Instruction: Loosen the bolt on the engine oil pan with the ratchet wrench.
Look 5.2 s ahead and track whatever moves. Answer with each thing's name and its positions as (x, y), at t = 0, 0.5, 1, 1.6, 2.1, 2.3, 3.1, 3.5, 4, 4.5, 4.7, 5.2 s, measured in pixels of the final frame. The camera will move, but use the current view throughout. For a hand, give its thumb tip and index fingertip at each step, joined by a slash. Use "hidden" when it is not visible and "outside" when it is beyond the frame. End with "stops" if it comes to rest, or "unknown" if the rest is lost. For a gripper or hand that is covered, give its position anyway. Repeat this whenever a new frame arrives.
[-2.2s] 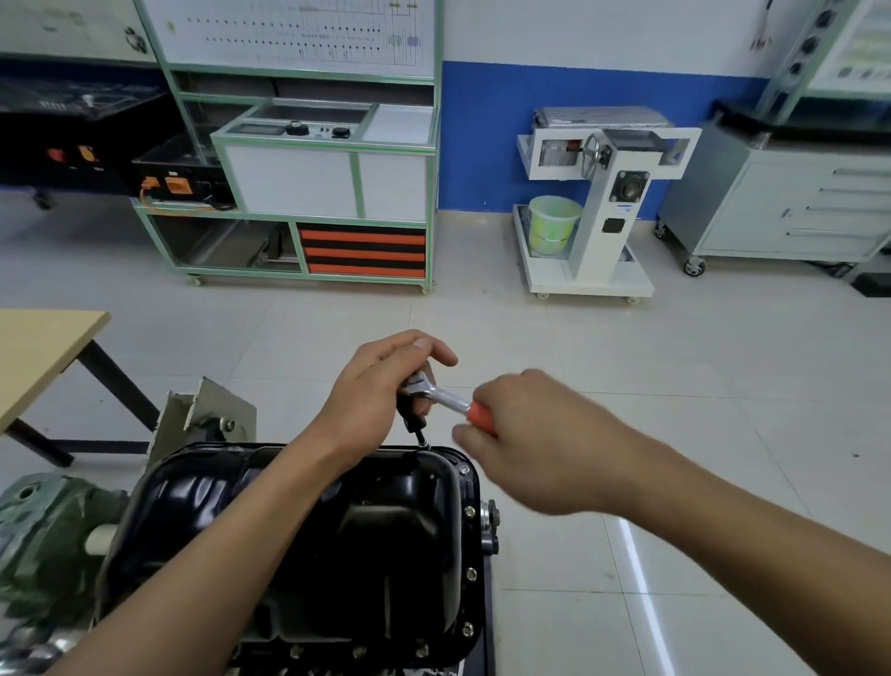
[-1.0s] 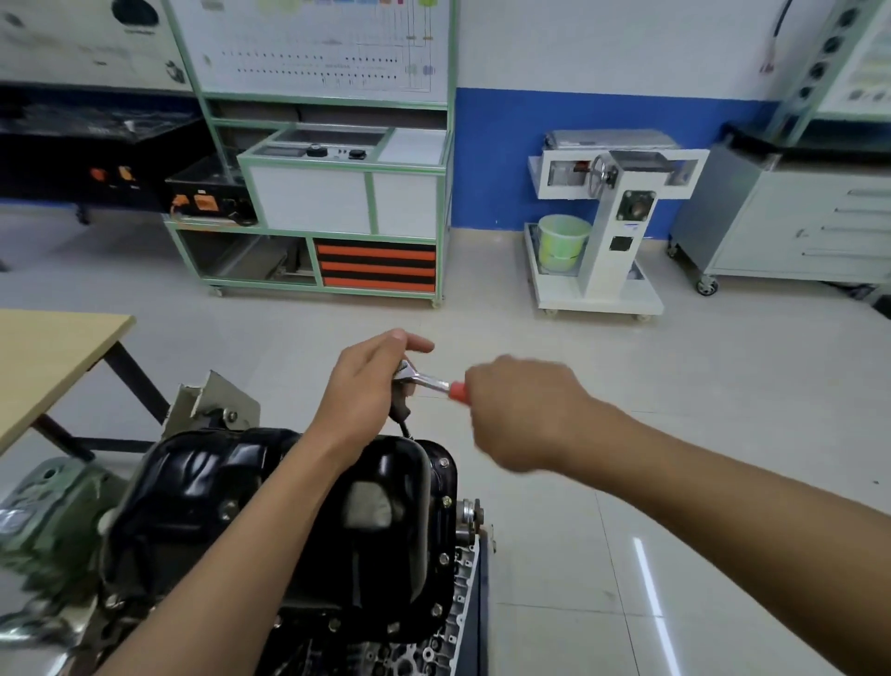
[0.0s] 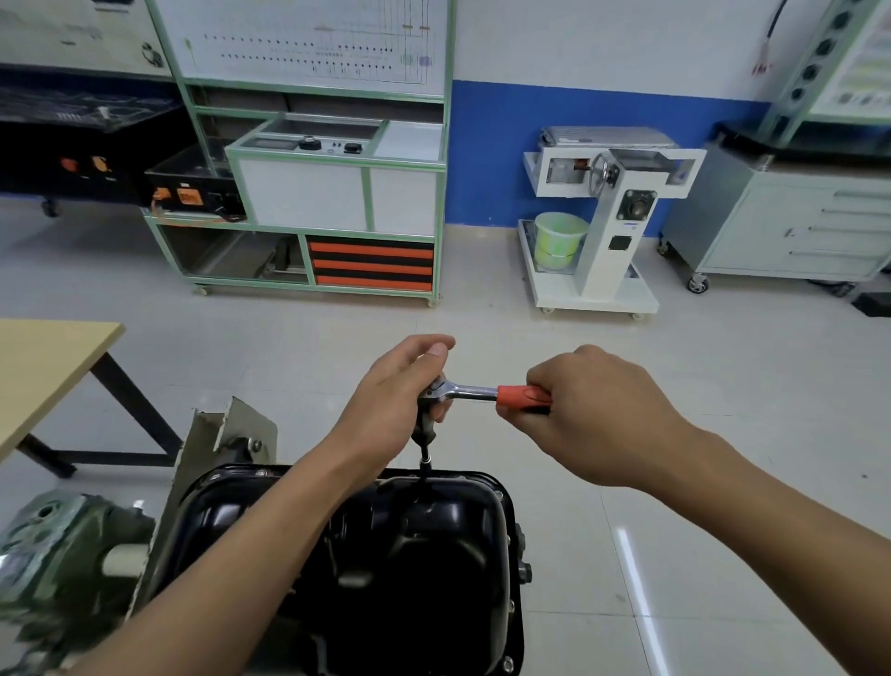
ratchet wrench with red handle: (472, 393) (458, 396) (385, 393) (383, 404) (384, 414) (385, 417) (384, 374) (374, 419) (357, 388) (301, 363) (297, 375) (297, 429)
left hand: (439, 345)/(459, 344) (425, 347)/(446, 346) (347, 348)/(373, 343) (341, 364)/(376, 363) (338, 379)/(374, 410) (344, 379)/(373, 413) (351, 370)/(397, 371) (315, 343)/(350, 333) (366, 360)/(363, 445) (263, 319)/(273, 382) (260, 332)/(272, 393) (257, 351)/(288, 417)
right hand: (494, 392)/(559, 418) (479, 401)/(544, 425) (403, 398)/(463, 418) (403, 400)/(451, 416) (410, 403)/(459, 417) (409, 408)/(461, 423) (411, 346)/(414, 358) (390, 458)/(433, 438) (355, 324)/(372, 338) (323, 363)/(375, 373) (316, 378)/(369, 388) (304, 465)/(338, 476)

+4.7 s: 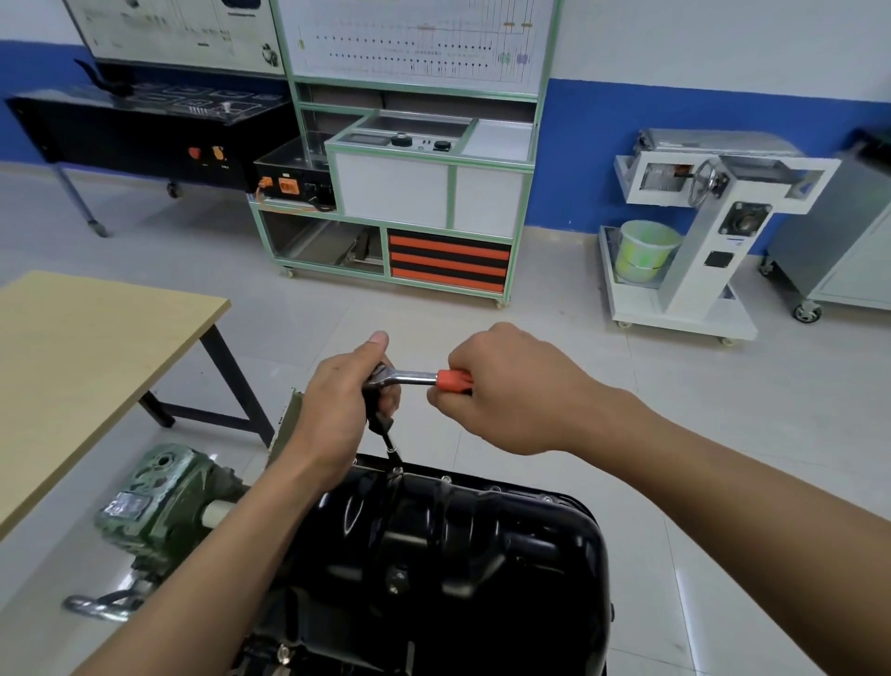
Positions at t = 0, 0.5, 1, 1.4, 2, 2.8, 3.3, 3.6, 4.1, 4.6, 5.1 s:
ratchet wrench with red handle: (414, 378) (410, 432) (421, 409) (423, 377) (433, 390) (351, 392) (344, 429) (377, 404) (324, 422) (359, 384) (339, 434)
left hand: (385, 332)/(387, 392) (382, 351)/(399, 418) (406, 377)/(396, 439) (390, 347)/(395, 409) (425, 381)/(421, 451) (318, 339)/(333, 402) (323, 347)/(343, 407) (330, 365)/(354, 420) (301, 355)/(319, 413) (325, 370)/(338, 440) (318, 339)/(335, 413)
right hand: (430, 382)/(483, 400) (414, 469)/(448, 486) (448, 400)/(475, 415) (452, 369)/(465, 369) (469, 354)/(466, 355) (375, 398)/(422, 418) (337, 460)/(375, 479) (401, 390)/(410, 399) (344, 452)/(359, 453) (398, 347)/(403, 367) (347, 490)/(384, 492)

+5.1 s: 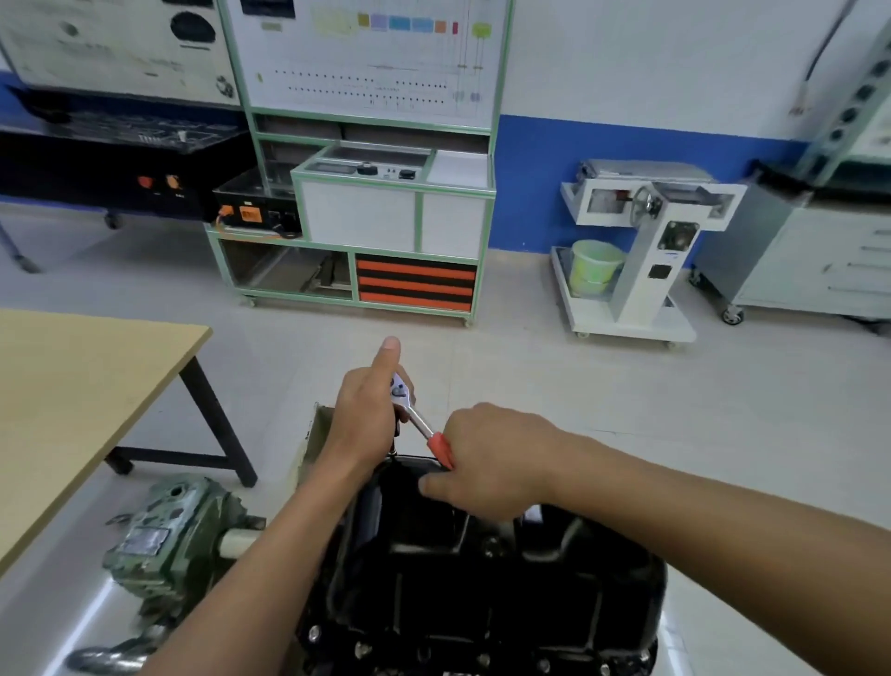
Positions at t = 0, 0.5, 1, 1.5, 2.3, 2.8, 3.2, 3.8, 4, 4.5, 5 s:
ratchet wrench with red handle: (419, 422) (394, 352) (363, 390) (364, 427) (357, 372) (355, 396) (354, 364) (372, 418) (394, 396) (372, 375) (364, 399)
left hand: (394, 338)/(410, 406) (376, 329)/(369, 399) (329, 338)/(341, 396) (342, 352)/(355, 405) (336, 353)/(331, 418) (330, 357)/(333, 415) (342, 361)/(326, 421) (355, 357)/(355, 412) (368, 380)/(358, 444) (340, 347)/(337, 404) (327, 348)/(350, 406)
right hand: (431, 472)/(468, 468) (412, 325)/(426, 338) (380, 384)/(422, 408) (360, 466)/(386, 485) (383, 346)/(398, 357) (408, 406)/(402, 404) (391, 342)/(380, 332) (382, 448)/(404, 443) (443, 392)/(436, 376) (381, 375)/(420, 379) (379, 430)/(415, 432)

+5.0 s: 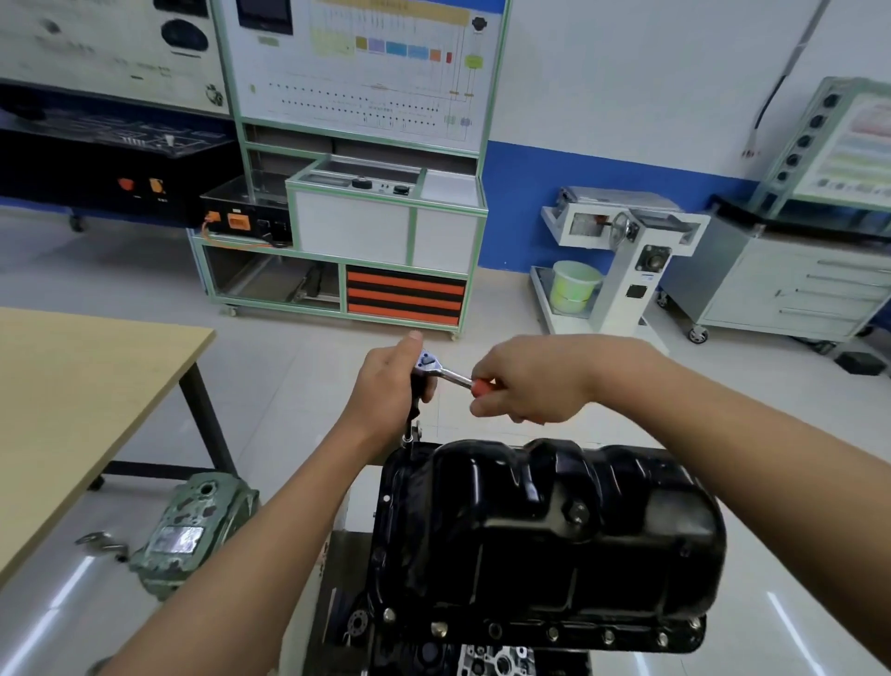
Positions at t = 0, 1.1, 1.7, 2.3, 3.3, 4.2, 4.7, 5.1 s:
ratchet wrench with red handle: (455, 378) (453, 398) (453, 351) (444, 396) (457, 365) (440, 347) (453, 391) (453, 387)
left hand: (417, 330)/(440, 385) (424, 334)/(439, 388) (442, 347)/(447, 400) (433, 326)/(448, 384) (429, 346)/(434, 384) (445, 357)/(449, 403) (432, 339)/(443, 382) (427, 342)/(436, 378)
right hand: (470, 406)/(507, 407) (446, 426)/(502, 440) (466, 344)/(454, 329) (428, 424)/(491, 433) (476, 372)/(502, 383) (458, 332)/(428, 327) (446, 411)/(481, 408) (448, 409)/(477, 396)

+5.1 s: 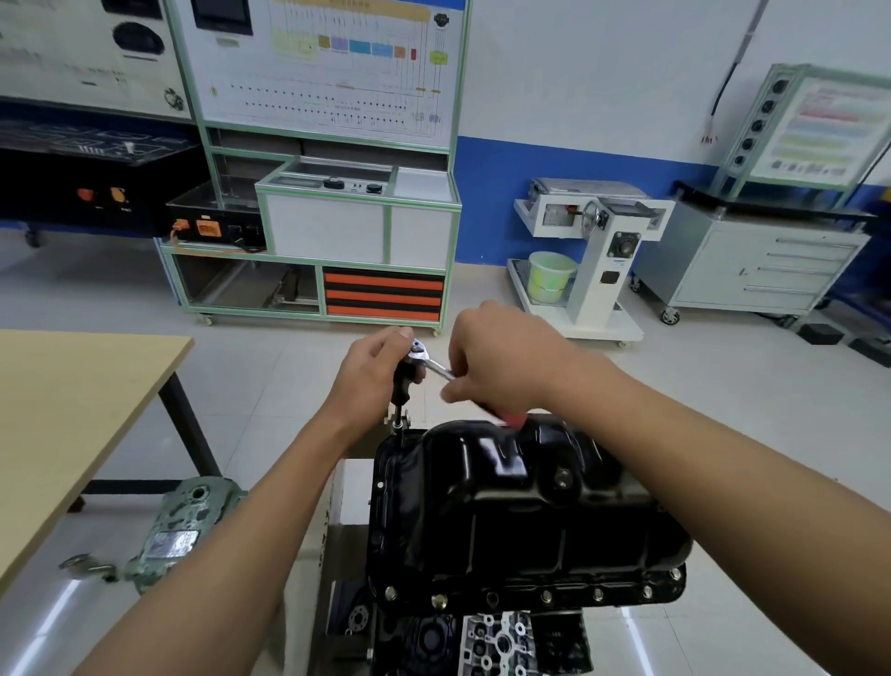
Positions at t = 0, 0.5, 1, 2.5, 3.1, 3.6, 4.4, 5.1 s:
ratchet wrench with red handle: (439, 369) (417, 331) (435, 374) (436, 372) (421, 330) (436, 378) (424, 344) (443, 381)
left hand: (411, 328)/(422, 362) (417, 348)/(421, 390) (419, 325)/(426, 364) (420, 328)/(430, 362) (418, 339)/(426, 384) (424, 328)/(428, 368) (420, 352)/(424, 395) (423, 324)/(434, 365)
right hand: (435, 390)/(462, 376) (448, 327)/(412, 312) (437, 399)/(480, 406) (434, 406)/(483, 413) (466, 323)/(424, 303) (430, 408)/(483, 420) (469, 354)/(431, 296) (441, 409)/(482, 416)

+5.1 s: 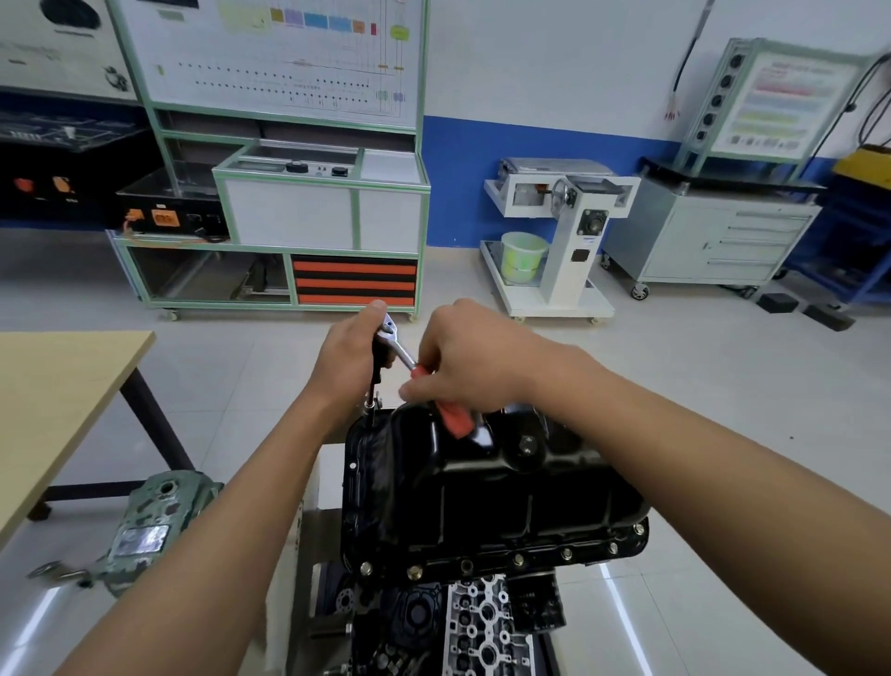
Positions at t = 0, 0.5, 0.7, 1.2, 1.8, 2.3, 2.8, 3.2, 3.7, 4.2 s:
ratchet wrench with red handle: (405, 357) (384, 315) (384, 316) (397, 370) (387, 315) (405, 344) (410, 338) (387, 310) (391, 365) (405, 330)
left hand: (383, 300)/(396, 342) (386, 326)/(393, 368) (372, 326)/(387, 369) (388, 317)/(400, 352) (388, 333)/(398, 372) (377, 310)/(392, 344) (382, 319)/(393, 363) (382, 318)/(392, 364) (383, 307)/(393, 347) (371, 321)/(389, 363)
right hand: (403, 384)/(444, 389) (423, 312)/(372, 283) (417, 314)/(394, 288) (379, 399)/(440, 395) (435, 313)/(376, 278) (407, 355)/(434, 355) (433, 340)/(446, 345) (423, 310)/(387, 277) (374, 400)/(421, 393) (435, 324)/(417, 324)

